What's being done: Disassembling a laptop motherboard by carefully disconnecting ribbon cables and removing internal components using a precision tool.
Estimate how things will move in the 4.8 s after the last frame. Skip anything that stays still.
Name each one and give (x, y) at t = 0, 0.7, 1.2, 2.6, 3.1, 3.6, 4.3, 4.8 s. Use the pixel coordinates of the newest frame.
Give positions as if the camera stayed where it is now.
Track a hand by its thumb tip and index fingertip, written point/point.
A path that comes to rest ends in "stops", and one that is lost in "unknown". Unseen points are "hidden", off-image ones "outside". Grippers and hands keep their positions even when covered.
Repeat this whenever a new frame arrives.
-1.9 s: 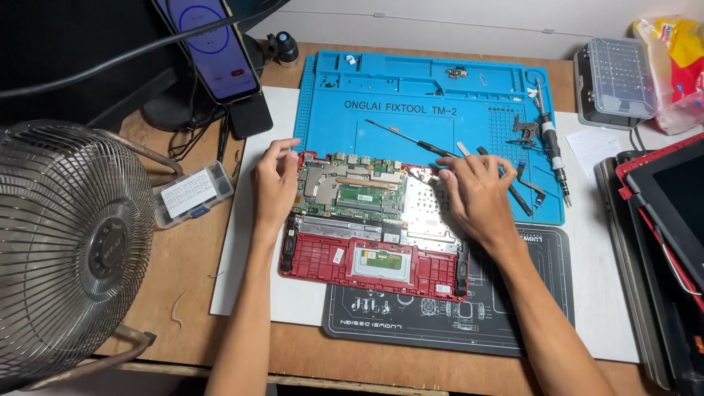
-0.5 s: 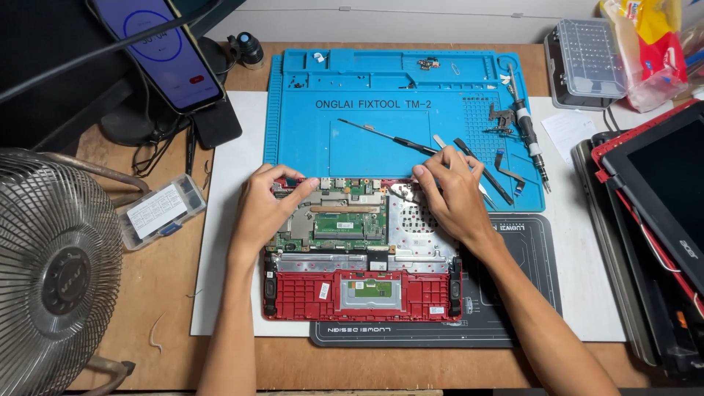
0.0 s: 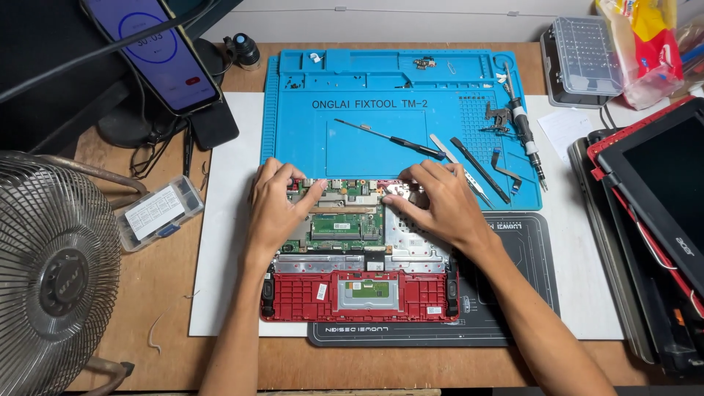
red laptop base with motherboard: (360, 250) (371, 261) (365, 266) (363, 223) (366, 217) (362, 219) (359, 222) (345, 230)
left hand: (322, 182)/(302, 186) (378, 270)/(331, 232) (377, 263)/(352, 241) (280, 177)/(291, 174) unknown
right hand: (388, 198)/(402, 183) (413, 262)/(459, 233) (402, 264)/(419, 244) (443, 164)/(438, 157) (452, 156)/(446, 149) (462, 153)/(453, 148) (438, 170)/(447, 165) (436, 177)/(435, 166)

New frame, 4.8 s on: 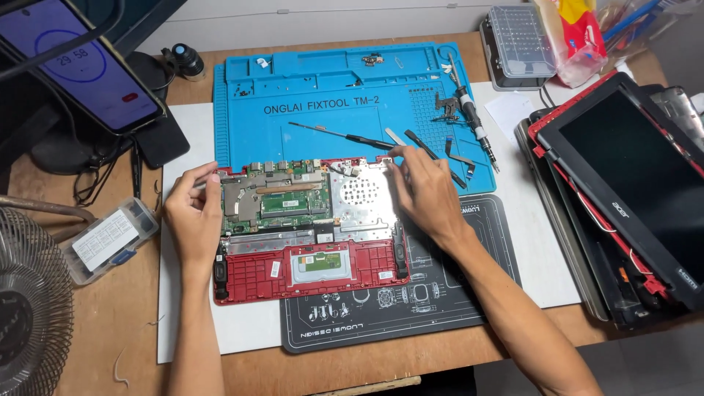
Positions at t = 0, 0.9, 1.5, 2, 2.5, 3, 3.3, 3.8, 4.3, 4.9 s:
red laptop base with motherboard: (309, 230) (311, 222) (319, 211) (322, 210) (324, 213) (315, 212) (315, 212) (315, 212) (314, 213) (319, 210)
black ribbon cable with blue ends: (460, 160) (460, 155) (455, 159) (452, 158) (391, 197) (336, 234) (327, 217) (311, 205) (316, 217) (312, 210)
left hand: (215, 179)/(219, 165) (219, 186)/(218, 167) (220, 189)/(222, 174) (235, 187)/(233, 171) (264, 192)/(264, 177) (350, 231)/(355, 225) (330, 215)/(331, 208) (321, 193)/(320, 171) (272, 182)/(279, 171) (280, 199)/(288, 194)
right hand: (392, 168)/(390, 157) (443, 149)/(456, 151) (443, 153)/(451, 157) (445, 153)/(451, 156) (398, 186)/(398, 184) (361, 219)/(360, 221) (357, 219)/(355, 223) (344, 195)/(338, 197) (346, 207)/(341, 212) (349, 203)/(343, 208)

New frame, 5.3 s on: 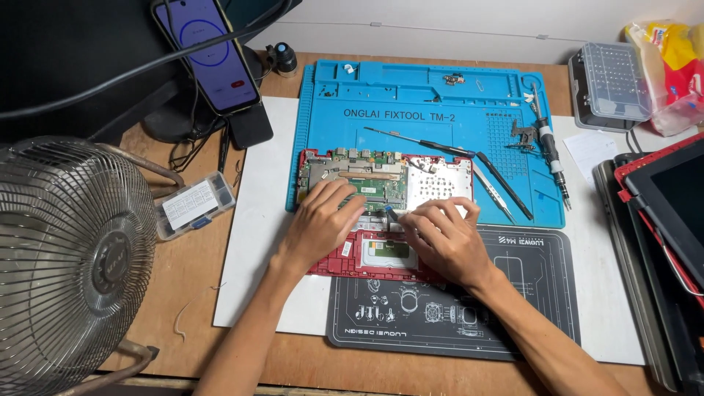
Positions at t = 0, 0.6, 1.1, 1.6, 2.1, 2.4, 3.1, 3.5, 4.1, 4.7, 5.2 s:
black ribbon cable with blue ends: (395, 218) (393, 217) (390, 225) (390, 224) (388, 221) (388, 218) (373, 228) (373, 231) (373, 229) (363, 223) (362, 220)
left hand: (361, 209)/(362, 204) (361, 208)/(363, 204) (378, 222)/(387, 214) (375, 218)/(386, 218) (374, 214)/(387, 204) (354, 195)/(362, 193) (355, 195)/(358, 196) stops
right hand: (410, 219)/(405, 221) (407, 220)/(402, 222) (404, 227)/(398, 232) (403, 226)/(399, 228) (404, 223)/(398, 228) (400, 220)/(395, 222) (387, 237)/(385, 240) (384, 244)/(386, 249) (384, 239)/(383, 241) (374, 230)/(374, 234) (377, 228)/(373, 230)

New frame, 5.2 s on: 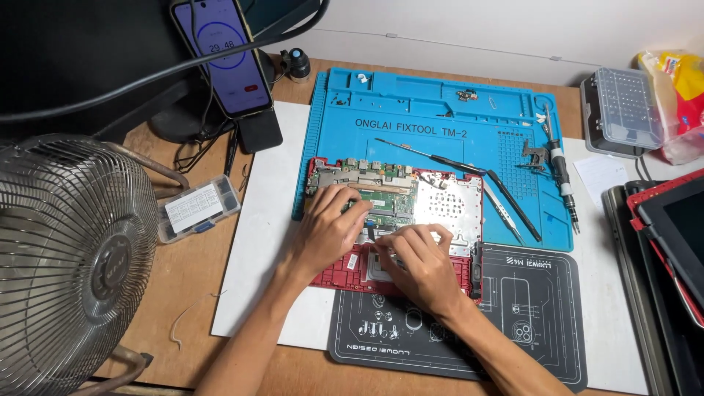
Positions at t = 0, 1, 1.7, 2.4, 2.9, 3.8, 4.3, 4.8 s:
left hand: (362, 212)/(368, 212) (343, 189)/(327, 167) (362, 209)/(370, 200) (361, 216)/(375, 207) stops
right hand: (385, 243)/(381, 245) (402, 246)/(397, 248) (396, 249)/(394, 248) (393, 246)/(392, 246) stops

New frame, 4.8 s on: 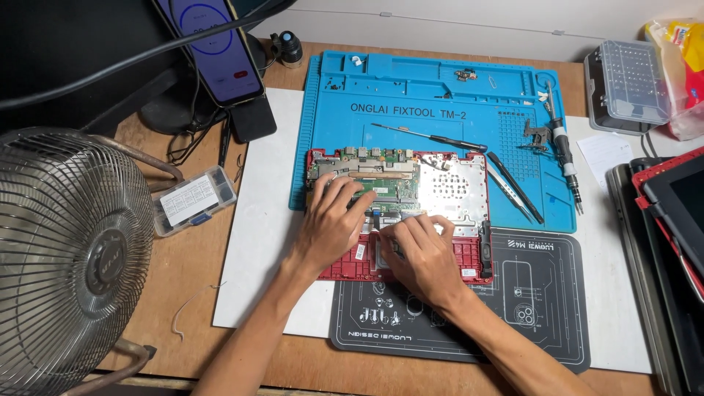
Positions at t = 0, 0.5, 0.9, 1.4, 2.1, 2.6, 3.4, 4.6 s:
black ribbon cable with blue ends: (377, 223) (377, 223) (377, 222) (377, 225) (377, 223) (375, 226) (377, 228) (404, 236)
left hand: (359, 207)/(374, 198) (358, 206)/(373, 198) (360, 206)/(373, 199) (374, 211)/(377, 204) (376, 213)/(377, 204) (375, 215)/(378, 207) (375, 215)/(375, 214) (390, 238)/(390, 236)
right hand: (389, 235)/(387, 235) (388, 234)/(386, 237) (389, 235)/(385, 236) (389, 234)/(385, 236) (390, 234)/(385, 234) (384, 238)/(383, 234) (380, 239)/(386, 234) (430, 231)/(428, 232)

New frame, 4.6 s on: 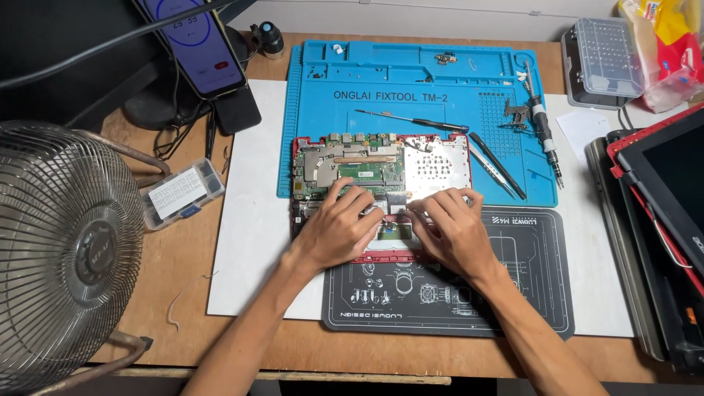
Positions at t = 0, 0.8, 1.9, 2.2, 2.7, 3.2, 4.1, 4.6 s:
right hand: (415, 211)/(413, 212) (399, 237)/(397, 229) (395, 221)/(387, 214) (395, 221)/(389, 215) (397, 219)/(389, 210) (411, 216)/(403, 209) (417, 208)/(411, 204) (416, 210)/(409, 204)

